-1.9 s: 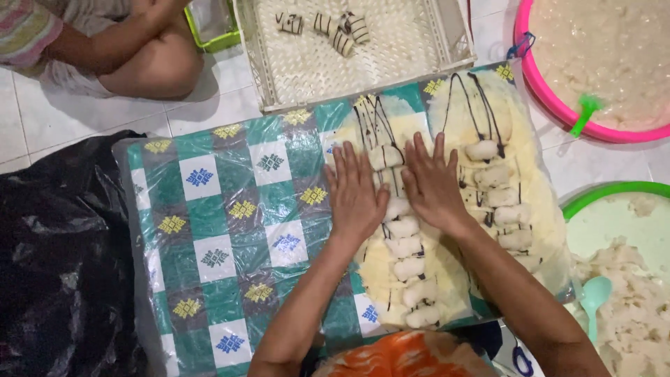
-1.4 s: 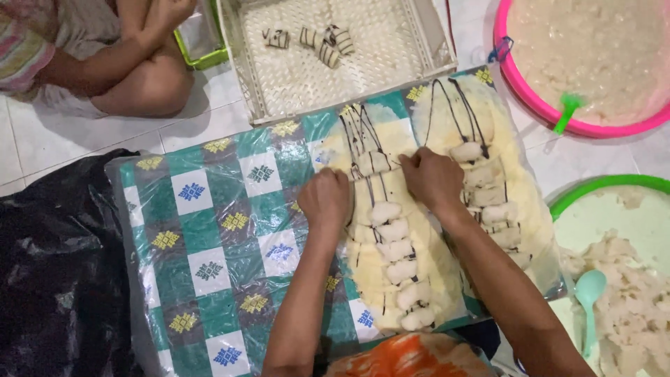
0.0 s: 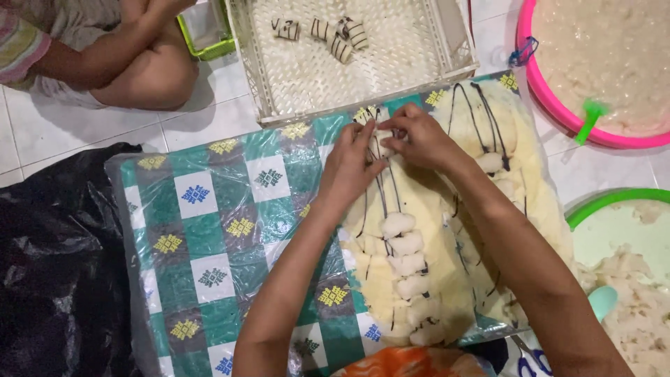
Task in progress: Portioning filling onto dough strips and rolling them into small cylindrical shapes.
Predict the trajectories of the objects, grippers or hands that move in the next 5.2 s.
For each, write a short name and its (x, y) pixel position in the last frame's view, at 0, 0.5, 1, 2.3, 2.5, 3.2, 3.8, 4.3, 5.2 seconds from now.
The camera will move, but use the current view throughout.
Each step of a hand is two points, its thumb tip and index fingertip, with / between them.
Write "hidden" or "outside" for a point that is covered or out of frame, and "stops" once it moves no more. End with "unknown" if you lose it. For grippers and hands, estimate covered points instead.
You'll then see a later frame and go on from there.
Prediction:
chocolate-striped dough wrapper with filling: (379, 137) (385, 118) (319, 66) stops
chocolate-striped dough wrapper with filling: (398, 224) (398, 224) (398, 224) (401, 211) (397, 213) (407, 209) (399, 215) (387, 202) (396, 192)
left hand: (382, 164)/(373, 121) (389, 129)/(380, 97) (394, 149)/(383, 164) (401, 221)/(395, 187) (388, 225)/(376, 187) (390, 204)/(384, 212) (392, 212)/(400, 201) (394, 216)/(398, 208) (388, 201)/(384, 163)
right hand: (386, 146)/(384, 129) (389, 118)/(390, 92) (443, 211)/(436, 198) (411, 207)/(402, 186) (412, 220)/(409, 194) (425, 198)/(438, 197) (409, 220)/(409, 213) (382, 145)/(378, 138) (400, 181)/(398, 162)

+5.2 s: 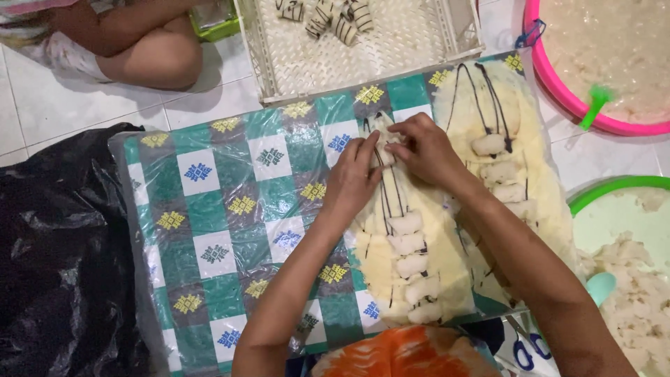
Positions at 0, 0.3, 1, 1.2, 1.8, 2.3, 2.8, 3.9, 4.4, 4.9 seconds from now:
chocolate-striped dough wrapper with filling: (384, 150) (385, 134) (340, 96) (335, 97) (334, 114) stops
chocolate-striped dough wrapper with filling: (405, 223) (405, 223) (405, 223) (405, 223) (403, 245) (398, 245) (399, 241) (394, 218) (392, 220) (393, 207)
left hand: (379, 169)/(376, 130) (376, 143)/(359, 114) (339, 100)/(346, 70) (334, 136)/(354, 102) (385, 233)/(380, 234) (379, 232)/(373, 229) (385, 236)/(388, 230) (374, 218)/(380, 198) (394, 228)/(371, 192) (358, 211)/(352, 225)
right hand: (391, 150)/(389, 131) (392, 148)/(392, 126) (434, 159)/(428, 153) (425, 220)/(424, 216) (422, 226)/(428, 219) (422, 229)/(428, 224) (417, 240)/(422, 228) (411, 200)/(421, 188) (415, 223)/(413, 192) (421, 193)/(442, 204)

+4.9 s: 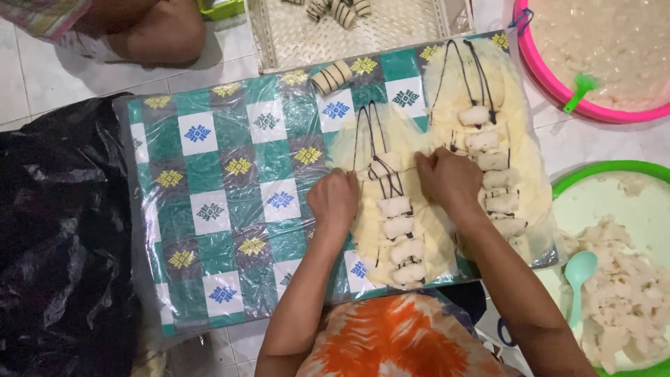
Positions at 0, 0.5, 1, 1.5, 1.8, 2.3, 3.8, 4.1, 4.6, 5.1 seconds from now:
chocolate-striped dough wrapper with filling: (385, 164) (395, 161) (384, 154) (382, 144) (393, 149) (381, 118) (368, 79) stops
chocolate-striped dough wrapper with filling: (395, 206) (395, 206) (395, 206) (395, 206) (395, 206) (395, 206) (399, 185) (401, 183) (390, 181) (396, 179)
left hand: (351, 173)/(345, 189) (404, 186)/(391, 167) (389, 169)/(390, 162) (391, 172)/(387, 159) (388, 163)/(386, 149) (375, 129)/(365, 99) (387, 189)/(387, 165) (403, 206)/(399, 171) (361, 192)/(352, 208) (395, 198)/(390, 189)
right hand: (413, 158)/(433, 171) (411, 159)/(412, 152) (404, 129)/(402, 125) (383, 113)/(381, 110) (397, 169)/(394, 140) (390, 142)/(386, 114) (414, 176)/(419, 171) (409, 202)/(406, 175) (424, 182)/(439, 193) (408, 188)/(412, 188)

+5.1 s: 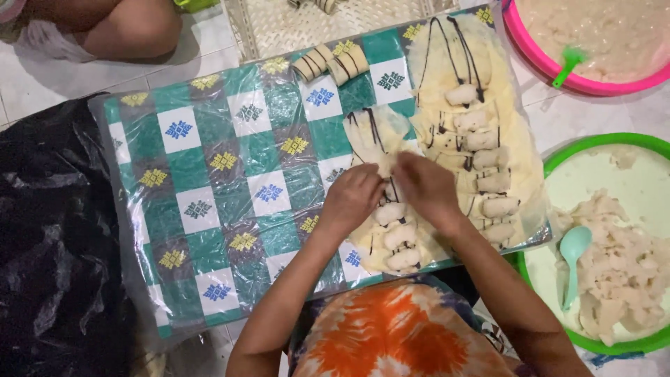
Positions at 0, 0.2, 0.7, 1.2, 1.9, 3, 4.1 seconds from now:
chocolate-striped dough wrapper with filling: (384, 163) (380, 160) (370, 149) (388, 157) (374, 105) (321, 88) (321, 88)
chocolate-striped dough wrapper with filling: (390, 214) (390, 214) (390, 214) (390, 214) (390, 214) (392, 206) (388, 185)
left hand: (384, 183)/(378, 175) (379, 175)/(388, 162) (386, 171)/(390, 164) (386, 175)/(383, 158) (362, 112)/(360, 87) (385, 218)/(377, 219) (333, 173)/(328, 167)
right hand: (396, 172)/(401, 173) (389, 182)/(394, 183) (369, 117)/(365, 113) (392, 176)/(392, 145) (378, 121)/(375, 94) (411, 211)/(412, 199) (428, 188)/(442, 198)

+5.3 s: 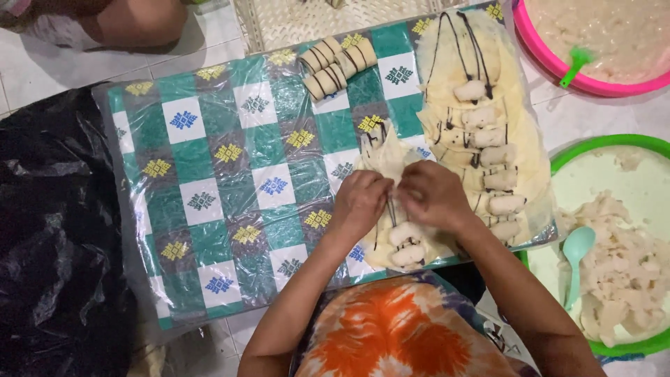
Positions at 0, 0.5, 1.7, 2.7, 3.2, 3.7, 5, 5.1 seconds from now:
chocolate-striped dough wrapper with filling: (390, 173) (387, 171) (393, 123) (362, 112) stops
chocolate-striped dough wrapper with filling: (405, 234) (405, 234) (405, 234) (410, 232) (408, 214) (407, 223) (403, 205) (400, 201)
left hand: (386, 191)/(391, 182) (389, 191)/(391, 182) (383, 137)/(394, 107) (398, 242)/(395, 243) (391, 208)/(385, 212) (407, 248)/(385, 209) (406, 221)/(409, 210) (406, 218)/(408, 211)
right hand: (400, 195)/(405, 188) (387, 133)/(383, 129) (391, 130)/(398, 107) (435, 237)/(433, 230) (427, 207)/(430, 203) (432, 240)/(430, 208) (424, 204)/(423, 199) (416, 166)/(418, 162)

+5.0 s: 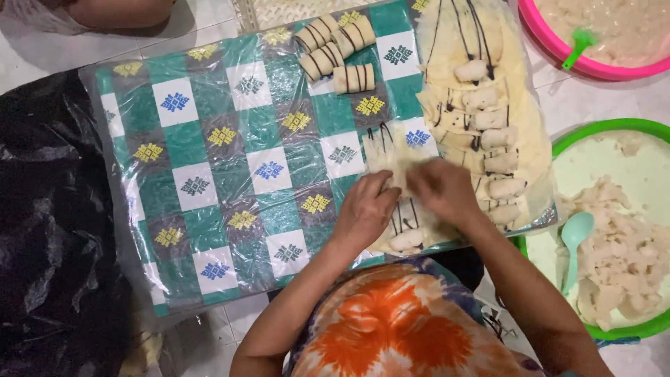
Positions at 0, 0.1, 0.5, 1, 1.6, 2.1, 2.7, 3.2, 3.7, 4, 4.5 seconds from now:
chocolate-striped dough wrapper with filling: (394, 178) (391, 175) (380, 174) (384, 166) (385, 131) (340, 112) stops
chocolate-striped dough wrapper with filling: (406, 240) (406, 240) (406, 240) (406, 240) (406, 240) (406, 240) (390, 201) (399, 208) (395, 212) (401, 203) (398, 198)
left hand: (397, 197)/(400, 186) (397, 194)/(399, 187) (394, 202)/(395, 192) (382, 174)/(378, 163) (389, 148)/(386, 110) (381, 210)/(378, 203) (378, 207)/(375, 194) (404, 240)/(379, 199) (372, 213)/(362, 226) (402, 225)/(401, 222) (397, 218)/(403, 212)
right hand: (415, 180)/(414, 176) (407, 143)/(409, 140) (379, 139)/(378, 134) (394, 177)/(396, 161) (386, 124)/(397, 105) (428, 251)/(429, 240) (410, 197)/(415, 191) (415, 231)/(418, 200) (435, 208)/(445, 212) (424, 216)/(433, 211) (410, 170)/(410, 161)

